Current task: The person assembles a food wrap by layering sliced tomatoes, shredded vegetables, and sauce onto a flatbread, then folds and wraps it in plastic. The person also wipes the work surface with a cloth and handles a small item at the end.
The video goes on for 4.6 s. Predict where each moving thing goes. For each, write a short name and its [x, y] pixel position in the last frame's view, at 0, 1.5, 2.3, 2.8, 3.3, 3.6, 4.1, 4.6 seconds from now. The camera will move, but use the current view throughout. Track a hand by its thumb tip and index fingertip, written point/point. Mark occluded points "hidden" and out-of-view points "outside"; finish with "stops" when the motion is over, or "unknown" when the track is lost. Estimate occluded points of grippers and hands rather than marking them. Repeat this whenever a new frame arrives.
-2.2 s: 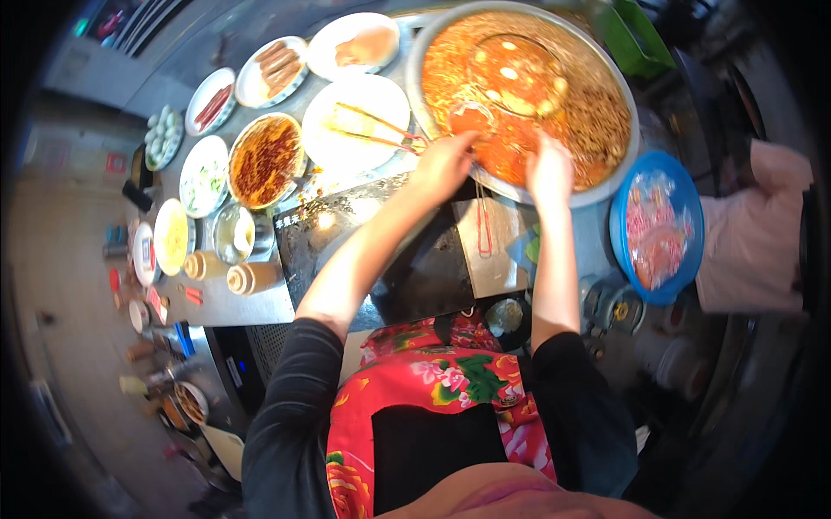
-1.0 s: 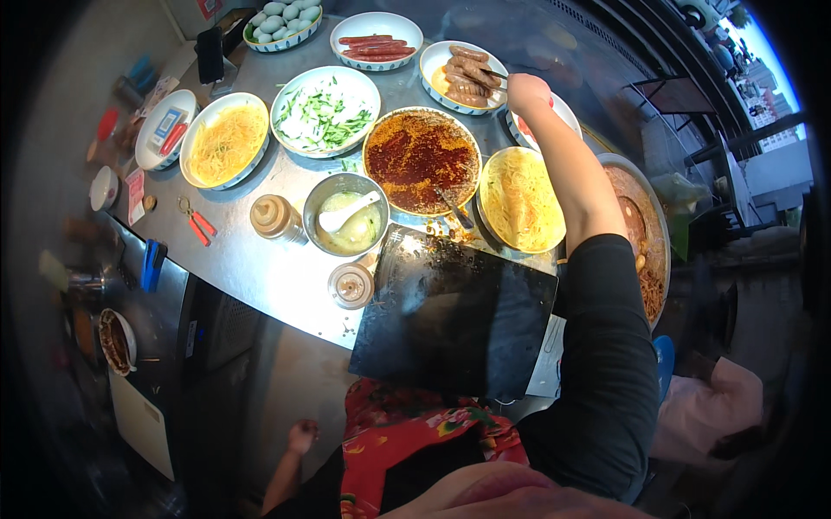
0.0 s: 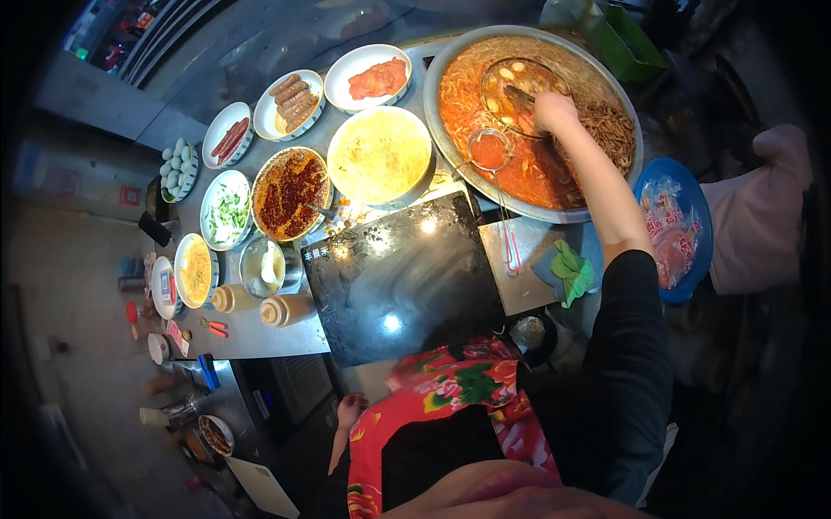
red-handled metal tongs: [525, 100] [367, 198] [367, 198] [367, 198] [356, 173] [365, 151] [380, 90] [542, 105]
raw meat slice: hidden hidden hidden hidden hidden hidden [370, 92] [515, 103]
left hand: [362, 396]/[363, 393] [351, 426]/[350, 422] [422, 480]/[426, 479] [344, 464]/[346, 463] [363, 427]/[369, 430] [387, 431]/[392, 432] [384, 427]/[386, 425] [379, 421]/[381, 420]
right hand: [541, 118]/[542, 115] [353, 427]/[339, 417] [310, 488]/[299, 488] [325, 448]/[319, 441] [360, 163]/[357, 152] [381, 138]/[377, 121] [394, 101]/[400, 94] [557, 121]/[552, 100]

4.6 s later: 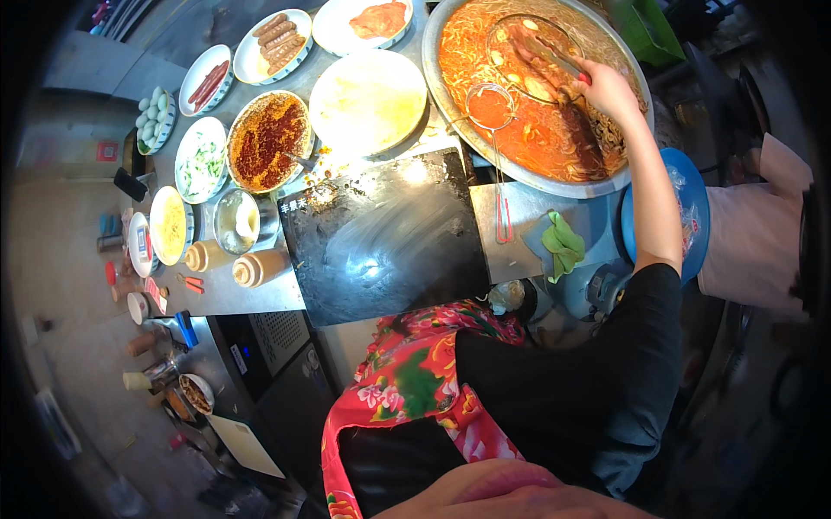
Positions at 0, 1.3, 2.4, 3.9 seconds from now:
red-handled metal tongs: [561, 62] [547, 64] [375, 122] [375, 122]
raw meat slice: [532, 54] [538, 65] [539, 84] hidden
left hand: [359, 376]/[361, 374] [359, 369]/[354, 362] [356, 382]/[352, 375] [476, 433]/[500, 435]
right hand: [575, 82]/[572, 58] [564, 83]/[565, 77] [325, 301]/[316, 288] [499, 393]/[482, 380]

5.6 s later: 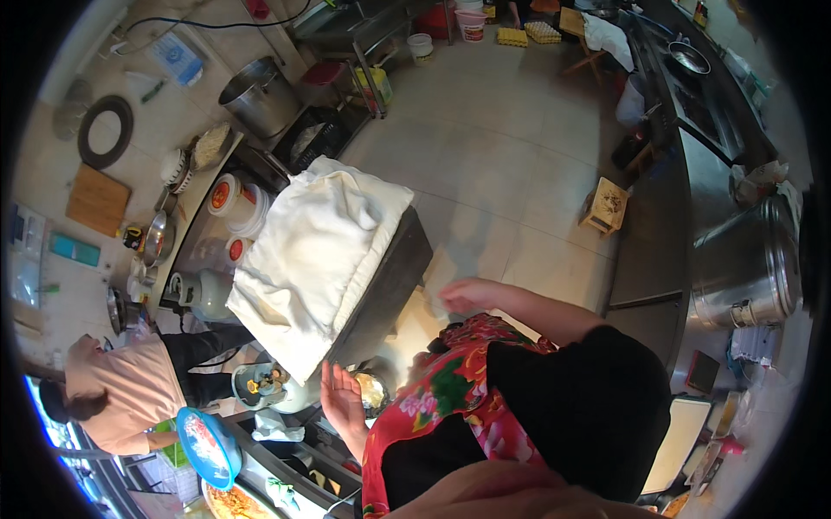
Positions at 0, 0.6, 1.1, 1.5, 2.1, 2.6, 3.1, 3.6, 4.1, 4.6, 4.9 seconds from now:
flat black bar: hidden hidden hidden hidden hidden [545, 86] [531, 83] [535, 92] [525, 136] [506, 203] [488, 257]
left hand: [315, 381]/[320, 360] [515, 327]/[528, 305] [541, 230]/[539, 219] [471, 267]/[462, 270] [492, 152]/[492, 158] [442, 205]/[441, 210] [501, 163]/[497, 169] [538, 207]/[542, 220] [548, 270]/[542, 275] [579, 267]/[581, 268] [557, 313]/[558, 309]
right hand: [433, 290]/[423, 292] [438, 288]/[420, 300] [574, 221]/[562, 219] [595, 195]/[586, 192] [572, 108]/[566, 109] [531, 75]/[526, 77] [514, 71]/[510, 73] [503, 80]/[500, 83] [512, 140]/[512, 147] [486, 235]/[490, 243] [463, 288]/[468, 295]

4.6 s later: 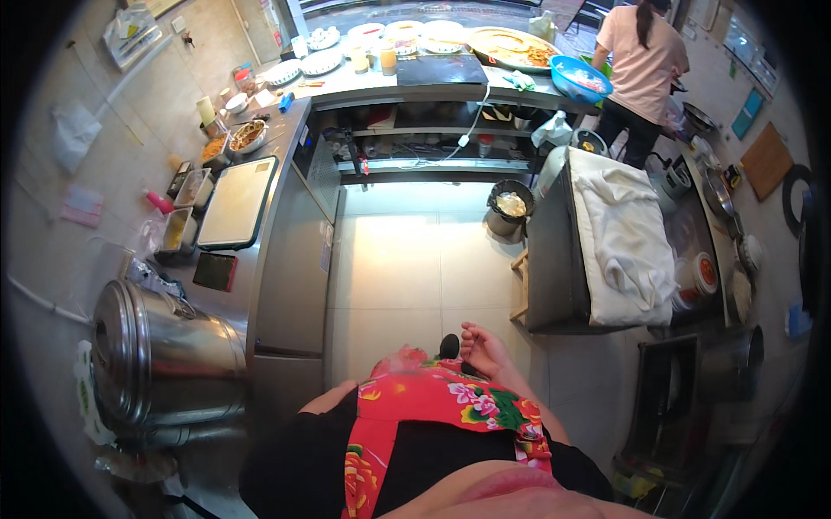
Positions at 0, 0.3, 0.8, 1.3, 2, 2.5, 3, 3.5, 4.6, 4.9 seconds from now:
walnut: hidden hidden [279, 92] [279, 92] [279, 92] [279, 92] [286, 87] [294, 82] [320, 69] [316, 68]
red-handled nutcracker: [309, 84] [309, 84] [309, 84] [309, 84] [309, 84] [309, 84] [309, 84] [309, 84] [322, 62] [318, 61]
flat black bar: [467, 375] [459, 322] [466, 242] [428, 176] [387, 111] [368, 109] [351, 107] [336, 106] [346, 76] [346, 76]
left hand: [365, 388]/[362, 389] [371, 335]/[371, 339] [364, 293]/[366, 304] [358, 223]/[360, 230] [340, 156]/[338, 161] [291, 118]/[279, 114] [284, 104]/[283, 106] [288, 80]/[294, 77] [317, 70]/[319, 72] [318, 69]/[316, 70]
right hand: [471, 329]/[464, 326] [464, 285]/[457, 284] [464, 210]/[461, 211] [405, 150]/[401, 151] [392, 87]/[388, 88] [409, 93]/[407, 92] [385, 80]/[383, 83] [328, 96]/[330, 93] [331, 74]/[329, 76] [331, 75]/[328, 73]

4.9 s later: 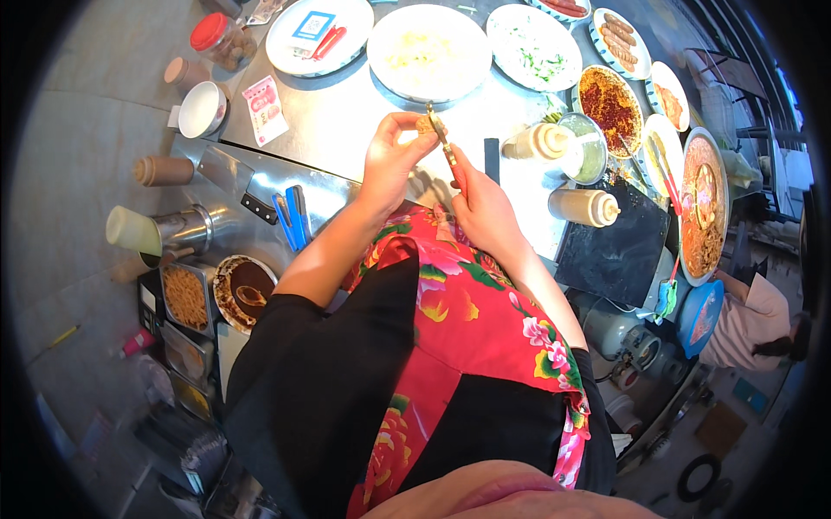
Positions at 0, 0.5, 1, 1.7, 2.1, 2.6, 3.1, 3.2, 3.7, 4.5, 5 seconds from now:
walnut: [426, 126] [419, 131] [416, 139] [408, 155] [404, 156] [407, 152] [408, 153] [408, 154] [407, 148] [417, 134] [472, 185]
red-handled nutcracker: [443, 140] [436, 160] [434, 166] [427, 176] [420, 173] [421, 170] [421, 172] [421, 172] [423, 170] [436, 176] [443, 148]
left hand: [431, 136]/[422, 121] [424, 138]/[413, 126] [421, 145]/[412, 134] [407, 155]/[400, 148] [403, 155]/[396, 149] [405, 153]/[399, 146] [405, 154]/[399, 145] [404, 154]/[398, 147] [404, 151]/[403, 143] [410, 137]/[421, 123] [463, 176]/[486, 178]
right hand: [462, 191]/[454, 152] [455, 196]/[447, 152] [437, 191]/[437, 154] [427, 206]/[422, 161] [421, 202]/[418, 165] [421, 203]/[417, 164] [421, 205]/[417, 176] [421, 203]/[418, 176] [428, 197]/[425, 160] [433, 152]/[430, 149] [461, 195]/[471, 194]

